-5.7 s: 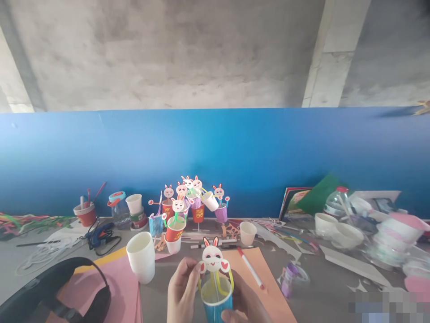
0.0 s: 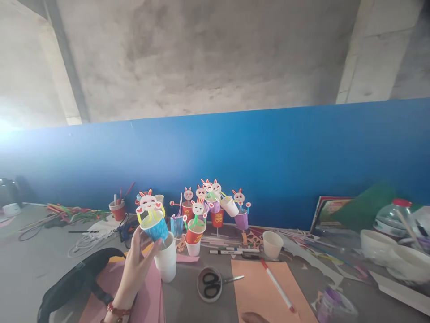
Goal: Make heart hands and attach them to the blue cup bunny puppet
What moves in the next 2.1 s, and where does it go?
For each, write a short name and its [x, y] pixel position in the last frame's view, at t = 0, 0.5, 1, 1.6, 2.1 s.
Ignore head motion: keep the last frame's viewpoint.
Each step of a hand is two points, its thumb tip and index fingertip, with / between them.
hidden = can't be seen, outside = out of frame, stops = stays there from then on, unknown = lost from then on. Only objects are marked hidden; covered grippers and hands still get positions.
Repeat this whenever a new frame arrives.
blue cup bunny puppet: [153, 222] [122, 222] [115, 220] [122, 221] [141, 211]
single white paper cup: [165, 248] [165, 248] [164, 247] [162, 246] [219, 240]
left hand: [159, 239]/[146, 222] [140, 234]/[125, 224] [135, 240]/[116, 229] [134, 241]/[124, 233] [151, 227]/[140, 218]

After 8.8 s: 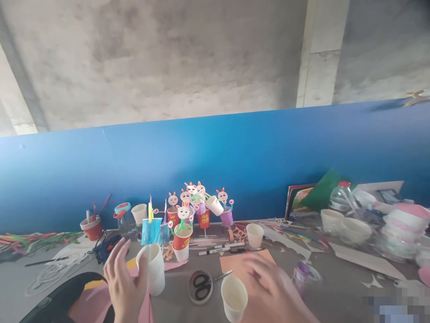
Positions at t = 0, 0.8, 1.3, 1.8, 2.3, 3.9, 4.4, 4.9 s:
white cup bunny puppet: [213, 204] [210, 199] [215, 194] [221, 194] [228, 187] hidden hidden [191, 274]
purple cup bunny puppet with green arms: [198, 204] [198, 204] [198, 204] [198, 204] [198, 204] [211, 194] [215, 192] [222, 200]
left hand: [147, 251]/[131, 239] [159, 267]/[153, 254] [159, 268]/[155, 253] [158, 265]/[157, 251] [163, 266]/[163, 252] unknown
right hand: [250, 269]/[240, 267] [214, 207]/[214, 188] [217, 200]/[221, 181] [221, 199]/[227, 182] [229, 191]/[238, 178] [214, 199]/[214, 195] [220, 197]/[219, 190] [232, 201]/[224, 196]

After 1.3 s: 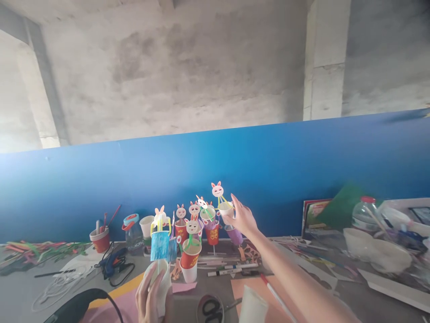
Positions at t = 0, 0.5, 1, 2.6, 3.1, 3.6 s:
white cup bunny puppet: [224, 208] [230, 208] [238, 201] hidden hidden [201, 299]
purple cup bunny puppet with green arms: [208, 219] [208, 219] [208, 219] [220, 208] [225, 206] [233, 215]
left hand: [167, 289]/[163, 272] [166, 286]/[165, 269] [171, 287]/[172, 271] unknown
right hand: [226, 214]/[230, 194] [231, 214]/[236, 195] [239, 205]/[248, 191] [223, 213]/[223, 209] [230, 211]/[228, 203] [244, 217]/[234, 211]

